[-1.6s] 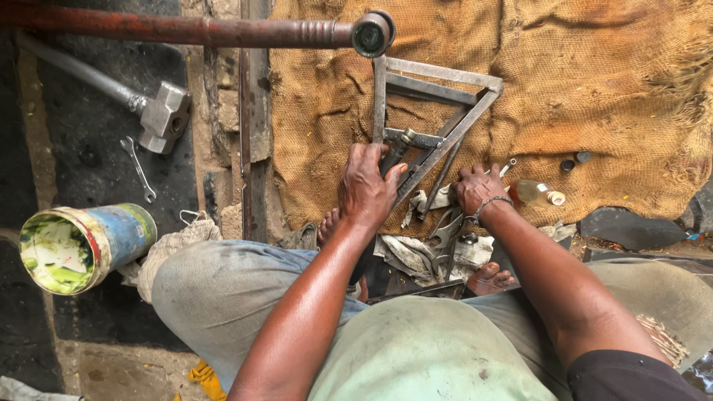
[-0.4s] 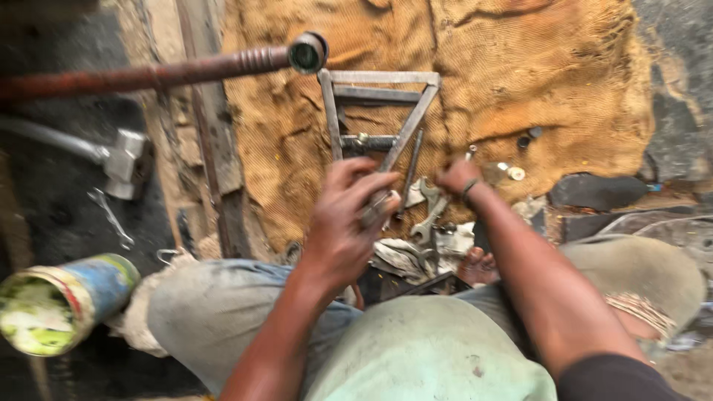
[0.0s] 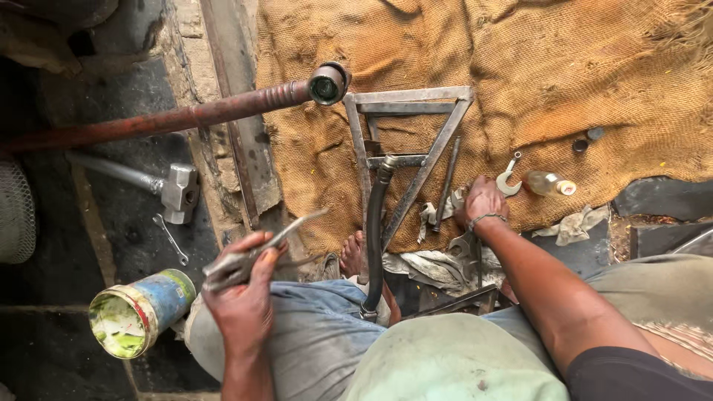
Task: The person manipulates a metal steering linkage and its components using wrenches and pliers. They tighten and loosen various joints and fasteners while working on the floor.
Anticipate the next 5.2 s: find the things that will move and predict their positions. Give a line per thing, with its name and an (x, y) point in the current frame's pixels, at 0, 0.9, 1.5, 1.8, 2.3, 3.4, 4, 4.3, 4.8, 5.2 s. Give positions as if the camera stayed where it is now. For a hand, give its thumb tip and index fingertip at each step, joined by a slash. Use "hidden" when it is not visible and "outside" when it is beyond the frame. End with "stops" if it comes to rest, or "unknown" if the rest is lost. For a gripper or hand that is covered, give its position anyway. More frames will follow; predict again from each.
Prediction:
large open-ended wrench: (481, 217) (483, 269) (454, 309) (455, 309) outside (449, 280) (447, 272) (446, 300) hidden outside
metal pliers: (247, 258) (347, 227) (351, 218) (365, 207) (362, 212) (357, 208) (358, 198) (362, 198) (360, 201) (359, 203)
black hose with metal fittings: (373, 237) (375, 240) (373, 249) (379, 244) (374, 249) (367, 245) (369, 242) (367, 246) (369, 262) (395, 235)
left hand: (273, 251)/(262, 234) (367, 223)/(365, 209) (368, 214)/(367, 207) (375, 202)/(373, 213) (370, 205)/(372, 206) (371, 203)/(371, 198) (371, 196)/(371, 196) (376, 196)/(375, 199) (384, 195)/(380, 192) (370, 193)/(365, 184)
right hand: (457, 203)/(481, 186) (477, 197)/(472, 204) (465, 272)/(453, 258) (475, 266)/(480, 233) (463, 351)/(478, 318) (455, 254)/(449, 243) (452, 252)/(447, 241) (451, 260)/(451, 240) outside (472, 333)/(480, 292)

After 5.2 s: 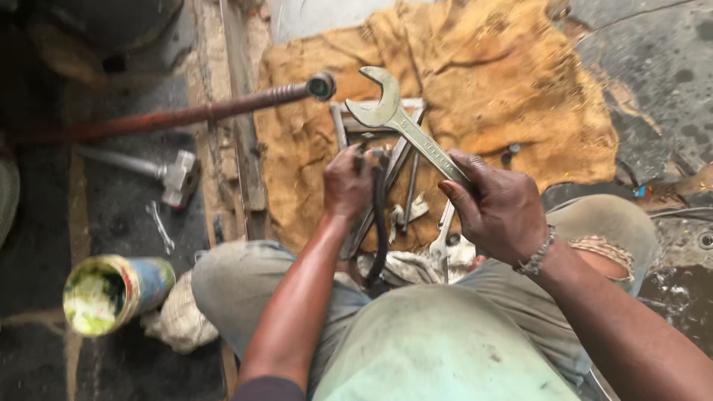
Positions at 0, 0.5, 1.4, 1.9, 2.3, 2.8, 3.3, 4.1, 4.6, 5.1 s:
large open-ended wrench: (440, 159) (455, 185) (452, 201) (453, 164) (395, 163) (390, 164) (391, 163) (392, 162) (389, 175) (388, 167)
metal pliers: (359, 163) (341, 150) (343, 134) (333, 135) (332, 146) (340, 143) (344, 142) (349, 138) (352, 157) (341, 143)
black hose with metal fittings: (380, 223) (430, 245) (428, 249) (419, 215) (390, 218) (389, 220) (390, 221) (392, 221) (381, 227) (385, 221)
left hand: (368, 151)/(363, 150) (336, 140)/(352, 135) (346, 128)/(350, 122) (340, 126)/(341, 119) (339, 138)/(340, 130) (352, 141)/(351, 132) (356, 141)/(352, 131) (360, 132)/(359, 132) (359, 153)/(361, 158) (355, 135)/(353, 135)
right hand: (446, 182)/(448, 151) (444, 196)/(449, 195) (444, 214)/(463, 204) (433, 188)/(446, 181) (371, 180)/(393, 173) (369, 180)/(390, 174) (368, 181)/(391, 173) (369, 177)/(391, 172) (375, 195)/(396, 180) (368, 187)/(390, 175)

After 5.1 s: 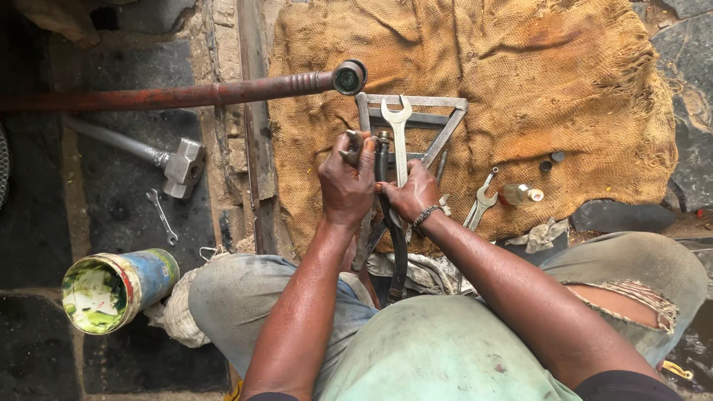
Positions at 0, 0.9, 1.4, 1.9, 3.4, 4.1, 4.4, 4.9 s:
large open-ended wrench: (401, 165) (405, 170) (405, 170) (408, 167) (403, 174) (428, 172) (434, 171) (584, 150)
metal pliers: (352, 149) (375, 130) (333, 132) (353, 140) (362, 141) (367, 135) stops
black hose with metal fittings: (393, 223) (396, 219) (395, 217) (396, 218) (396, 224) (386, 221) (388, 222) (377, 220)
left hand: (368, 142)/(366, 140) (384, 128)/(381, 140) (348, 121)/(349, 122) (370, 132)/(371, 130) (376, 134)/(375, 135) (375, 126)/(374, 135) (375, 128)/(369, 132) (377, 131)/(369, 127)
right hand: (377, 186)/(402, 173) (386, 189)/(398, 182) (378, 191)/(403, 176) (381, 188)/(406, 173) (377, 191)/(403, 176) (421, 190)/(427, 187) (430, 191)/(436, 180) (492, 201)/(500, 185)

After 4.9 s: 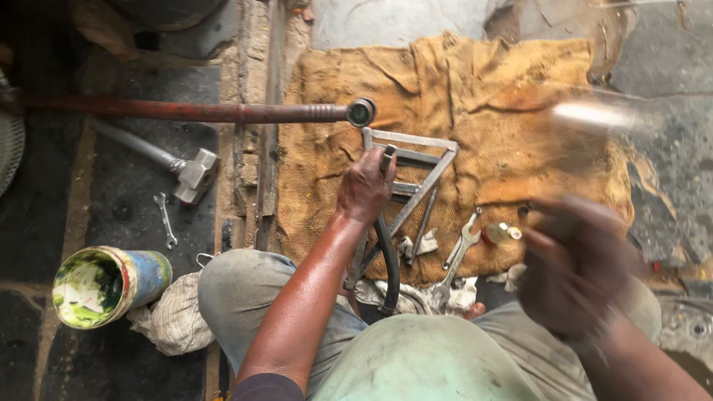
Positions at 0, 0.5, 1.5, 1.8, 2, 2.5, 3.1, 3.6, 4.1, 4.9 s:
large open-ended wrench: (579, 184) (472, 204) (469, 219) (466, 213) (463, 213) (464, 202) (460, 220) (439, 232) stops
metal pliers: (387, 160) (359, 171) (333, 179) (329, 180) (335, 185) (364, 175) stops
black hose with metal fittings: (385, 239) (395, 241) (447, 228) (446, 229) (443, 231) (445, 202) (403, 233) (412, 243) (443, 278) (437, 268)
left hand: (392, 160)/(386, 155) (373, 163)/(368, 169) (344, 177)/(340, 177) (347, 182)/(336, 172) (352, 182)/(339, 172) (428, 182)/(426, 169) (425, 212)/(424, 194) (425, 214)/(421, 194) (389, 221)/(423, 208) (390, 224)/(404, 219)
right hand: (500, 221)/(507, 209) (465, 221)/(475, 227) (451, 227)/(466, 228) (448, 226)/(459, 225) (452, 213)/(454, 220) (446, 221)/(451, 210) (443, 232)/(449, 229) (425, 242)/(418, 225) (432, 276)/(441, 277) (421, 275)/(437, 268)

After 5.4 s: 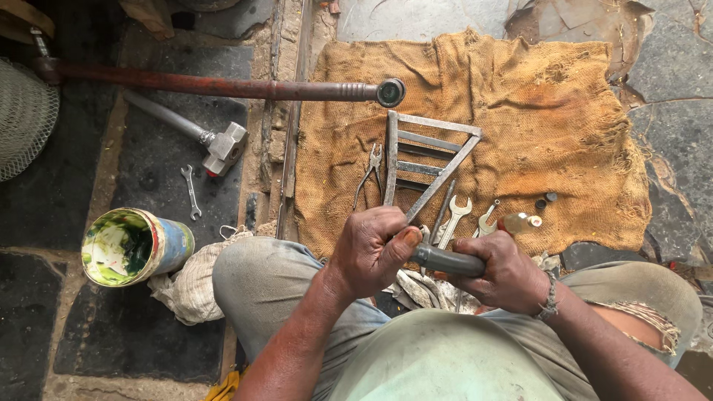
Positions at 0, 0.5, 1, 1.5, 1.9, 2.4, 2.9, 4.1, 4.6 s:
black hose with metal fittings: (474, 265) (494, 250) (450, 255) (444, 242) (436, 232) (445, 255) (436, 233) (434, 247) (432, 245)
left hand: (412, 233)/(391, 249) (402, 207)/(394, 239) (377, 204)/(404, 186) (392, 200)/(416, 197) (388, 190)/(400, 186) (372, 190)/(398, 183) (380, 179)/(397, 184) (394, 188)/(416, 193) (393, 182)/(415, 191)
right hand: (447, 279)/(451, 269) (451, 242)/(477, 249) (423, 268)/(438, 271) (425, 244)/(422, 230) (424, 229)/(431, 223) (418, 256)/(443, 260) (416, 230)/(428, 228) (414, 242)/(421, 234) (416, 242)/(424, 233)

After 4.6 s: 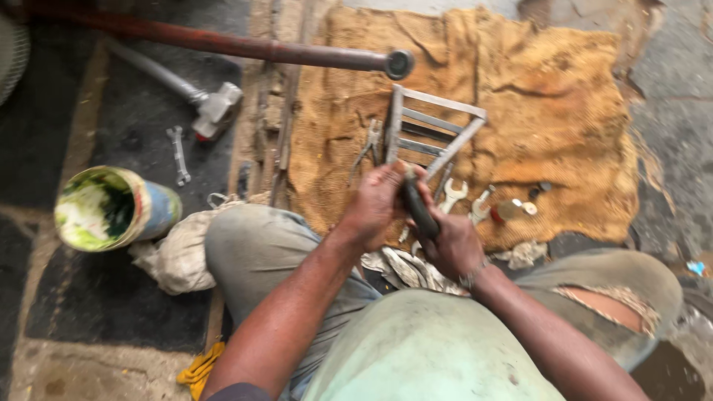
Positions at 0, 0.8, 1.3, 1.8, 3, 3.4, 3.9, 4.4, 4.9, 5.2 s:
large open-ended wrench: (440, 214) (440, 214) (436, 215) (475, 192) (419, 176) hidden hidden hidden (449, 241) (440, 179)
black hose with metal fittings: (431, 232) (368, 197) (378, 197) (343, 195) (354, 211) (350, 207) (351, 203) (352, 203) (365, 223) (350, 204)
left hand: (400, 163)/(421, 175) (371, 171)/(371, 165) (397, 186)/(390, 185) (372, 171)/(367, 174) (388, 170)/(382, 177) (378, 164)/(379, 172) (381, 162)/(378, 169) (374, 158)/(372, 166) (373, 162)/(371, 170) (381, 161)/(374, 162)
right hand: (414, 227)/(423, 219) (438, 221)/(448, 231) (411, 235)/(425, 241) (445, 204)/(447, 201) (444, 204)/(441, 206) (483, 194)/(483, 188) (574, 145)/(556, 135) (539, 149)/(524, 144) (442, 252)/(447, 255) (466, 217)/(467, 228)

